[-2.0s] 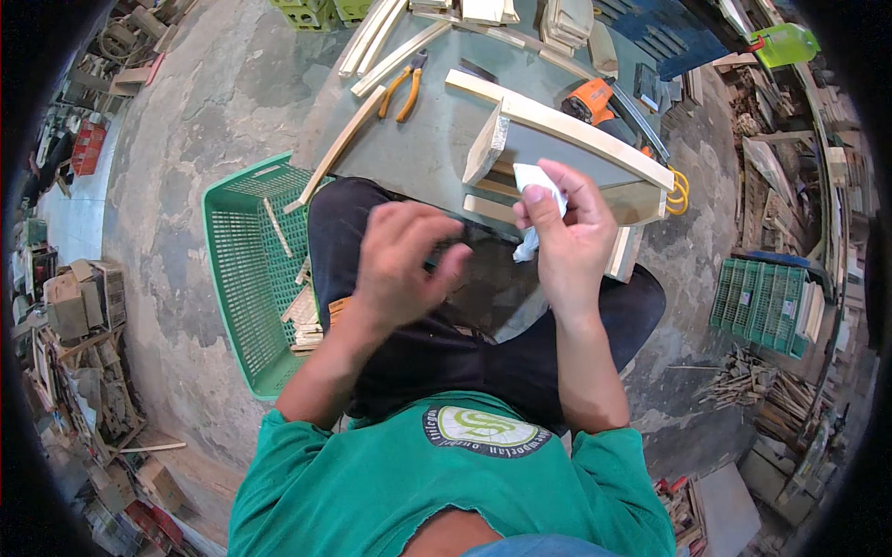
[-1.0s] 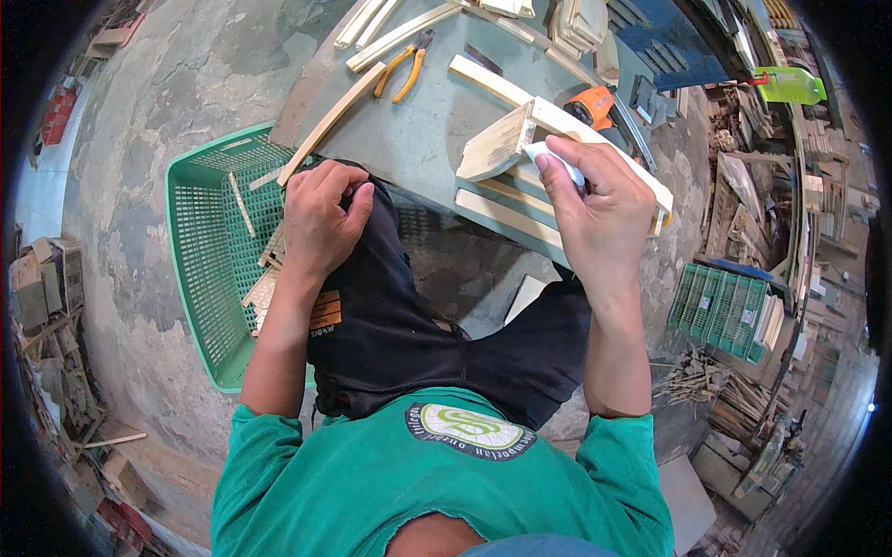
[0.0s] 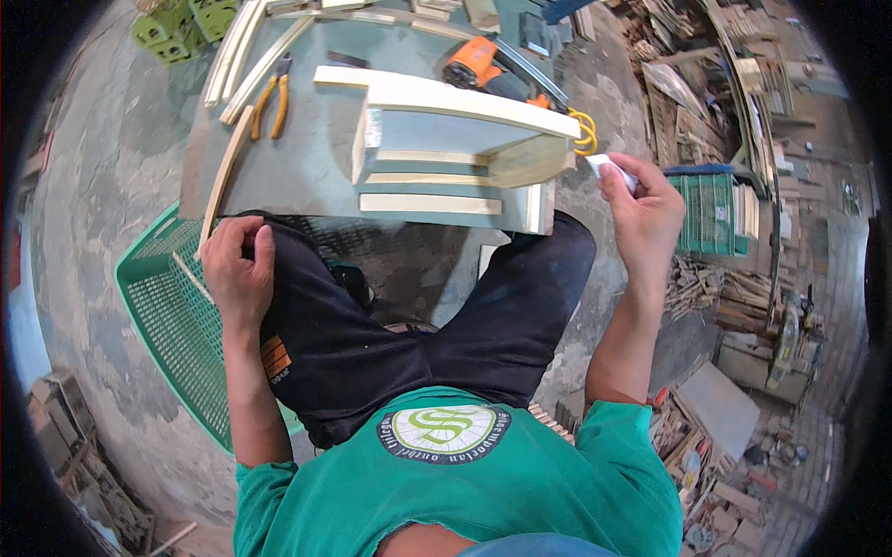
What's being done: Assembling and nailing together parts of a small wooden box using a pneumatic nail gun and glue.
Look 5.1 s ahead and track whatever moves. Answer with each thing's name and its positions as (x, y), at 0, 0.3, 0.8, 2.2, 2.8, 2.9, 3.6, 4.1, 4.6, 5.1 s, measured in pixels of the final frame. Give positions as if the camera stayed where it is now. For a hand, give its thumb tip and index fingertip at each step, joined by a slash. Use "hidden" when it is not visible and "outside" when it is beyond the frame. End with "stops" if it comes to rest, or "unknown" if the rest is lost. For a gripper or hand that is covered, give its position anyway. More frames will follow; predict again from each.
white glue tube: (610, 170) (596, 175) (596, 180) (292, 158) stops
long curved wooden slat: (223, 173) (223, 173) (223, 173) (254, 149) (478, 215) (472, 180) (466, 128) (463, 140) (462, 141) (469, 137)
left hand: (265, 227)/(258, 225) (265, 227)/(259, 224) (264, 226)/(258, 223) (231, 217)/(230, 204) (372, 254)/(371, 234) (348, 198)/(344, 181) (335, 110)/(339, 102) (345, 129)/(352, 128) (347, 128)/(348, 147) (359, 125)/(334, 116)
right hand: (604, 166)/(607, 157) (589, 172)/(592, 162) (589, 176)/(592, 167) (277, 185)/(289, 153) (564, 200)/(559, 193) (574, 180)/(566, 173) (563, 152)/(561, 148) (569, 153)/(565, 152) (570, 154)/(566, 152) (566, 164)/(568, 153)

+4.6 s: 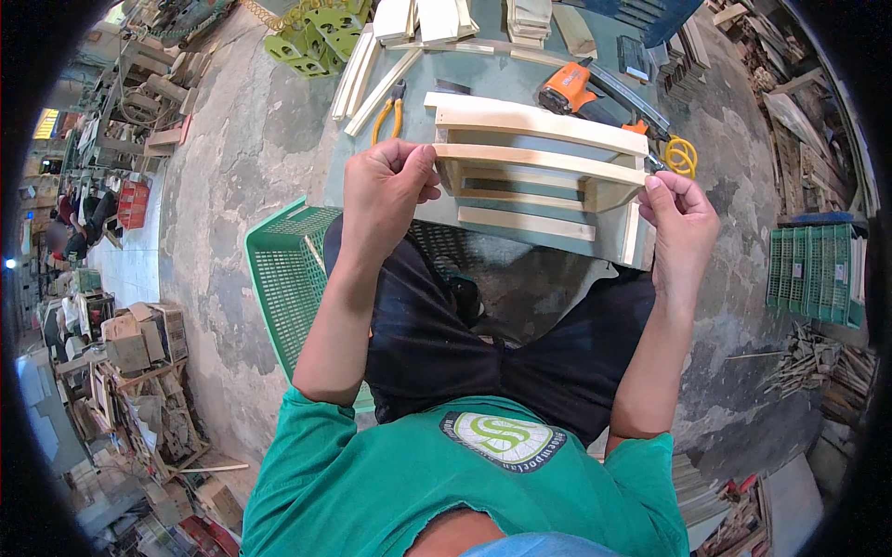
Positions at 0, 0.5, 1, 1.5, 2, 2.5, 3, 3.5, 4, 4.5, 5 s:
long curved wooden slat: (541, 160) (545, 156) (588, 168) (600, 171) (604, 173) stops
left hand: (431, 145)/(436, 161) (436, 142)/(418, 135) (577, 180)/(585, 153) (573, 174)/(580, 158) (575, 176)/(580, 159) (573, 178)/(579, 159) (569, 177)/(577, 158) (574, 176)/(580, 159) stops
right hand: (652, 175)/(651, 175) (648, 186)/(652, 175) (633, 193)/(639, 178) (632, 192)/(638, 181) (633, 193)/(638, 182) (637, 207)/(652, 177) (637, 207)/(650, 174) (635, 210)/(650, 178) (632, 195)/(641, 177) (633, 194)/(637, 183) (637, 204)/(645, 181)

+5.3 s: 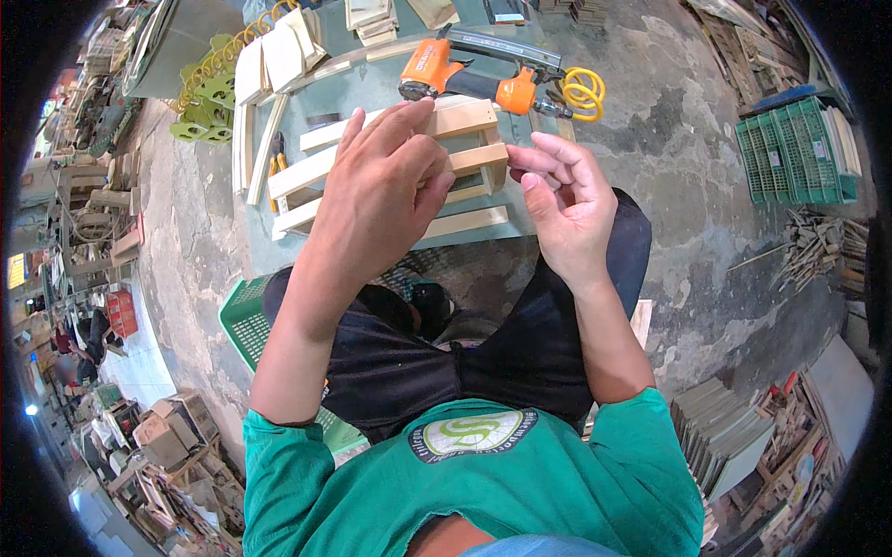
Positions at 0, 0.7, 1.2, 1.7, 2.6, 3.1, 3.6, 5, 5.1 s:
orange pneumatic nail gun: (472, 77) (472, 77) (472, 77) (472, 77) (472, 77) (472, 77) (471, 68) (565, 207) (563, 205)
right hand: (523, 175)/(530, 136) (529, 169)/(538, 128) (508, 166)/(507, 101) (520, 171)/(541, 109) (518, 178)/(543, 124) (541, 116)/(560, 77) (466, 105)/(457, 59) (623, 220)/(614, 258) (613, 219)/(607, 257)

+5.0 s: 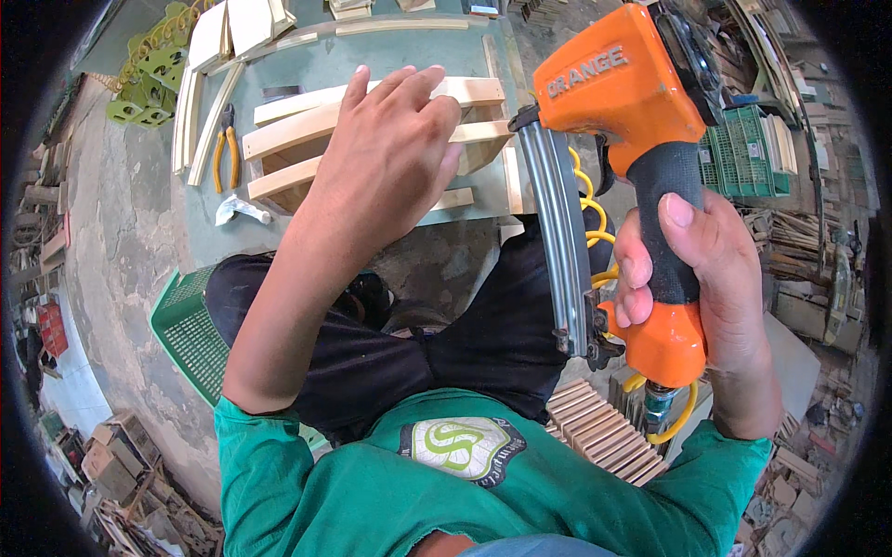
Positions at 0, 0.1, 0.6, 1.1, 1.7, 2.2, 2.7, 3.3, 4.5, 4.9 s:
long curved wooden slat: (474, 132) (475, 131) (474, 132) (371, 149) (380, 144) (326, 154) (331, 154) (349, 152) stops
orange pneumatic nail gun: (634, 174) (631, 172) (633, 170) (506, 61) (437, 55) stops
left hand: (446, 141)/(440, 114) (446, 141)/(439, 114) (446, 143)/(440, 116) (403, 223)/(389, 217) (299, 185)/(284, 175) (319, 190)/(286, 175) (320, 185)/(289, 180) (312, 186)/(284, 184) (298, 186)/(290, 182) (296, 191)/(289, 187)
right hand: (666, 189)/(637, 223) (659, 188)/(632, 222) (659, 172)/(633, 231) (504, 83)/(504, 48) (490, 5)/outside (323, 182)/(302, 165) (346, 168)/(313, 154) (372, 161)/(359, 158) (369, 162)/(364, 159) (365, 166)/(363, 164)

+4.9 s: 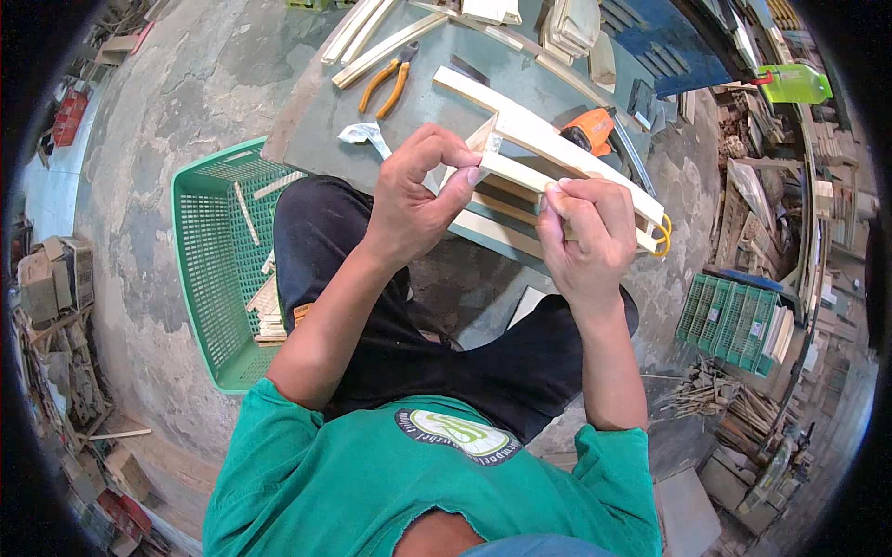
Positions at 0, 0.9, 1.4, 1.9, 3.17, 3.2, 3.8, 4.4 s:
long curved wooden slat: (544, 185) (542, 185) (538, 184) (540, 184) (573, 197) (575, 198) (569, 193) (582, 202)
orange pneumatic nail gun: (604, 141) (604, 141) (604, 141) (604, 141) (616, 146) (621, 148) (745, 325) (541, 273)
left hand: (478, 175)/(475, 168) (517, 178)/(470, 154) (516, 174)/(471, 156) (515, 175)/(472, 160) (527, 177)/(483, 159) (526, 177)/(482, 159) (524, 176)/(478, 159) (542, 179)/(486, 159)
right hand: (546, 200)/(556, 201) (542, 201)/(550, 197) (543, 203)/(549, 195) (545, 206)/(551, 193) (612, 179)/(627, 144) (619, 182)/(634, 146) (768, 390)/(742, 335) (633, 302)/(567, 271)

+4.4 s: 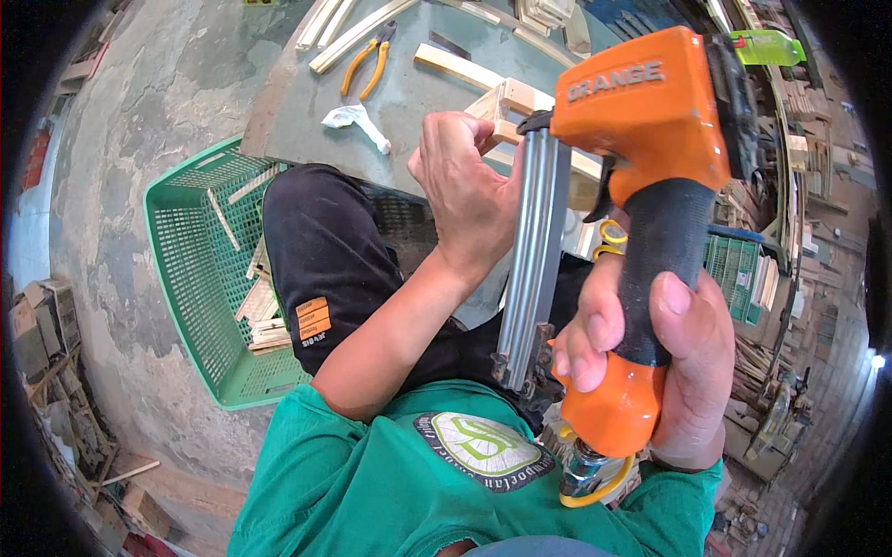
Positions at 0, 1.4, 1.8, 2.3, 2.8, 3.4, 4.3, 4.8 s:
long curved wooden slat: (583, 166) (567, 156) (560, 155) (573, 164) (576, 171) (527, 247) (626, 311) (515, 325)
small wooden box: (537, 139) (537, 139) (537, 139) (537, 139) (537, 139) (535, 133) (574, 274) (521, 245)
orange pneumatic nail gun: (641, 223) (615, 206) (740, 246) (715, 155) (556, 88) (580, 98) stops
short wooden slat: (527, 215) (527, 215) (527, 215) (527, 215) (527, 215) (518, 212) (505, 209) (425, 123)
left hand: (542, 146)/(485, 131) (532, 149)/(489, 131) (532, 143)/(481, 131) (477, 139)/(467, 136) (536, 174)/(579, 122) (529, 116)/(502, 62) (490, 233)/(492, 205) (408, 152)/(395, 141)
right hand: (679, 249)/(598, 230) (626, 240)/(581, 249) (775, 278)/(717, 291) (701, 163)/(698, 144) (549, 112)/(558, 74) (621, 228)/(615, 175) (603, 329)/(607, 311) (581, 278)/(590, 254)

